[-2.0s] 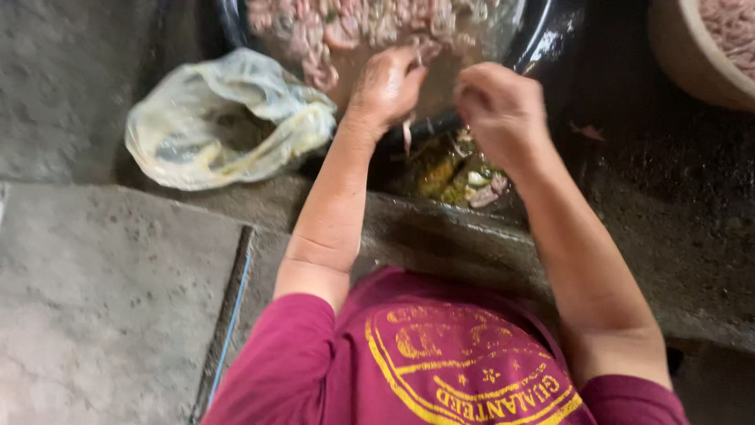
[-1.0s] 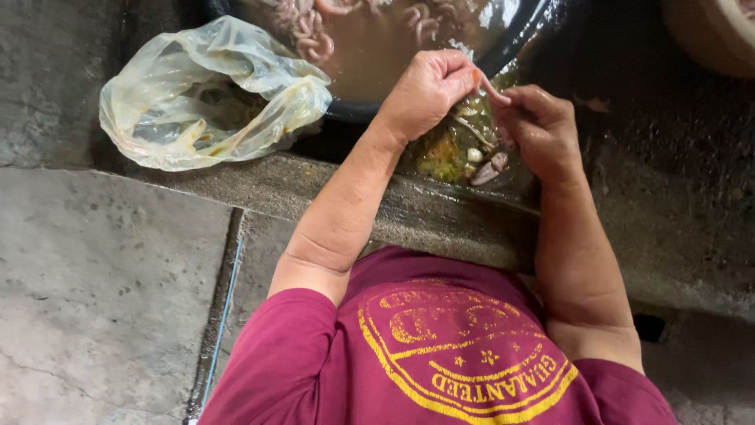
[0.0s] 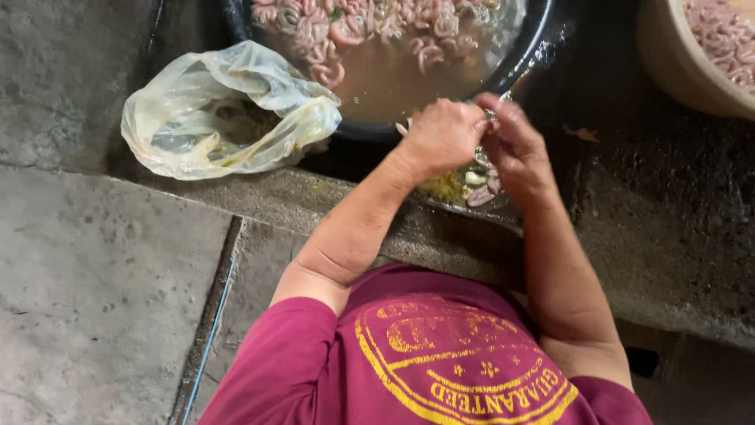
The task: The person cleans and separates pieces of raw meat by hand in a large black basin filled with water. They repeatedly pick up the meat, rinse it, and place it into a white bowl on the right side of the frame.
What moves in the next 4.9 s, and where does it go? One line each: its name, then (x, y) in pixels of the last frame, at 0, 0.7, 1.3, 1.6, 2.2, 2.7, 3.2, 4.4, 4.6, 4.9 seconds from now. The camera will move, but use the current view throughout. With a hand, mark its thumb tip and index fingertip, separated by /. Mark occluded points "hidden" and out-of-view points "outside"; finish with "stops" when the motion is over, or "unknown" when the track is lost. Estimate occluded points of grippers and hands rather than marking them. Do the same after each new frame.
thin pink intestine strand: (487, 117) (497, 133) (518, 38) hidden hidden hidden hidden hidden hidden hidden
long pink intestine strand: hidden hidden hidden hidden (408, 164) (459, 116) (485, 120) (495, 105) (478, 99) (504, 134)
left hand: (483, 125)/(475, 129) (507, 117)/(512, 115) (515, 25)/(520, 44) unknown
right hand: (482, 140)/(481, 110) (497, 127)/(495, 106) (481, 143)/(478, 137) (431, 145)/(429, 121) (414, 176)/(404, 160) (474, 146)/(467, 146) (508, 135)/(502, 136) (507, 134)/(500, 129) (499, 136)/(495, 137) (511, 129)/(507, 129)

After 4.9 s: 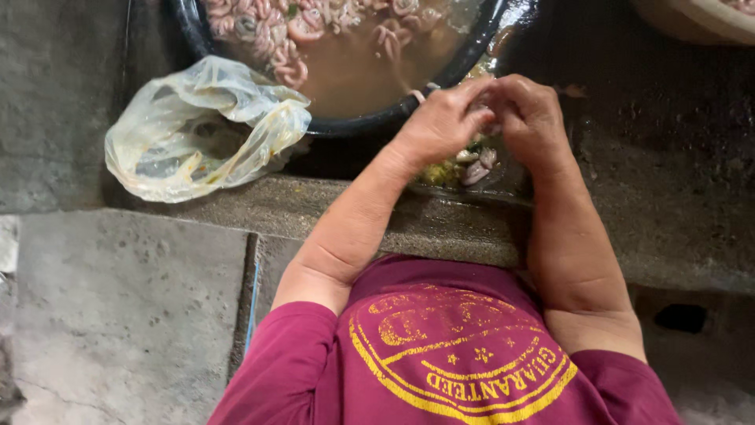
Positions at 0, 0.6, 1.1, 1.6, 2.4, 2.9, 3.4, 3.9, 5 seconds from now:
long pink intestine strand: (486, 104) (475, 89) (466, 114) (474, 77) (478, 67) (469, 95) (493, 100) (427, 89) (457, 104)
left hand: (486, 99)/(496, 90) (452, 67)/(460, 78) (464, 67)/(478, 71) (433, 53)/(438, 70) (394, 37)/(399, 43) (428, 53)/(437, 66) (488, 107)/(478, 116) (411, 41)/(412, 48) unknown
right hand: (493, 97)/(490, 98) (481, 107)/(475, 104) (483, 141)/(459, 120) (493, 99)/(487, 91) (592, 79)/(585, 69) (482, 106)/(474, 106) (501, 96)/(495, 97) (519, 110)/(503, 100) (533, 113)/(524, 115)

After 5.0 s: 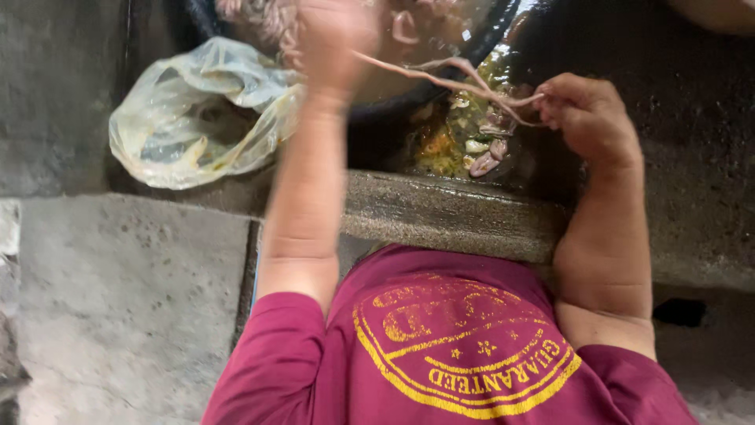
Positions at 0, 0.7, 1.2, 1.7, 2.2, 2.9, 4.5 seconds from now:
long pink intestine strand: (470, 86) (473, 60) (485, 88) (500, 119) (502, 104) (501, 102) hidden
right hand: (549, 98)/(540, 100) (527, 99)/(519, 96) (521, 93)/(513, 91) (516, 98)/(508, 90) (510, 97)/(505, 92) (509, 96)/(502, 89) (558, 65)/(569, 41)

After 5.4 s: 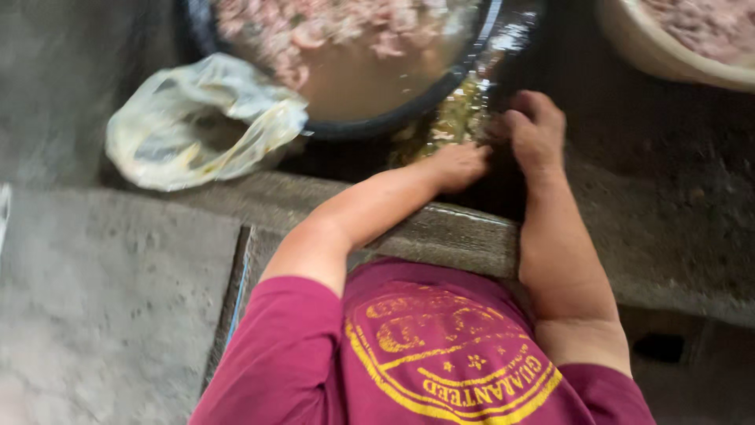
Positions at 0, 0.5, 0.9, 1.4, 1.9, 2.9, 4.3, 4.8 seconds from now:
coiled pinkish-gray intestine piece: hidden hidden (483, 124) (438, 130) (406, 138) (393, 88) (417, 73) (476, 89)
left hand: (476, 175)/(481, 169) (486, 160)/(480, 152) (477, 116)/(469, 115) (412, 119)/(417, 108) (390, 128)/(389, 122) (383, 60)/(391, 69) (414, 68)/(418, 68) (467, 103)/(468, 95)
right hand: (511, 115)/(515, 102) (513, 120)/(510, 104) (490, 132)/(479, 118) (485, 145)/(464, 132) (423, 146)/(415, 119) (391, 64)/(388, 62) outside (467, 108)/(470, 98)

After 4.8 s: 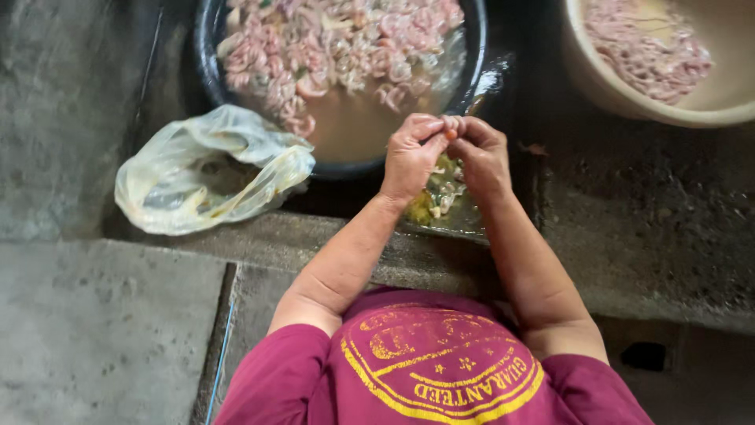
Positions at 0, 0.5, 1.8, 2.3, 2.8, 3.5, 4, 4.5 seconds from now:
coiled pinkish-gray intestine piece: (453, 126) (457, 128) (436, 144) (438, 124) (444, 131) (442, 144) stops
left hand: (447, 138)/(447, 131) (450, 136)/(452, 134) (415, 118)/(426, 123) (428, 120)/(420, 95) (448, 147)/(448, 136) (436, 142)/(429, 138) (439, 144)/(442, 146) (437, 149)/(441, 143)
right hand: (446, 143)/(448, 134) (457, 140)/(455, 131) (439, 161)/(434, 141) (441, 152)/(440, 150) (448, 141)/(450, 133) (451, 150)/(444, 141) (445, 148)/(443, 136) (442, 147)/(443, 145)

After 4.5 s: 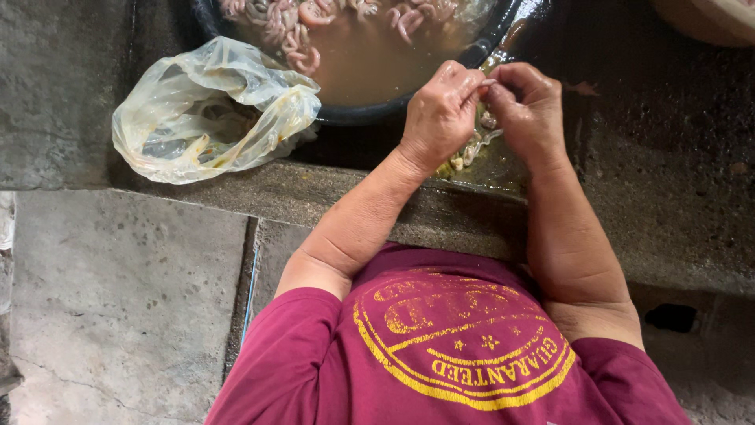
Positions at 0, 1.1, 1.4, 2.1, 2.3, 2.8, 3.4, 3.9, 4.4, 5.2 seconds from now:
coiled pinkish-gray intestine piece: (487, 86) (479, 82) (475, 90) (513, 82) (497, 112) (478, 105) (483, 86) (482, 89) (483, 90) (505, 105)
left hand: (478, 88)/(484, 81) (481, 84)/(478, 83) (481, 89)/(473, 94) (475, 98)/(476, 84) (494, 105)/(499, 62) (466, 83)/(483, 85) (474, 85)/(483, 86) (480, 90)/(486, 98) (471, 82)/(477, 96) (500, 104)/(507, 92)
right hand: (483, 85)/(485, 82) (472, 92)/(472, 81) (488, 91)/(480, 90) (532, 70)/(526, 67) (496, 88)/(491, 83) (490, 94)/(483, 90) (480, 91)/(484, 95) (497, 81)/(492, 85) (507, 80)/(512, 75) (539, 90)/(534, 83)

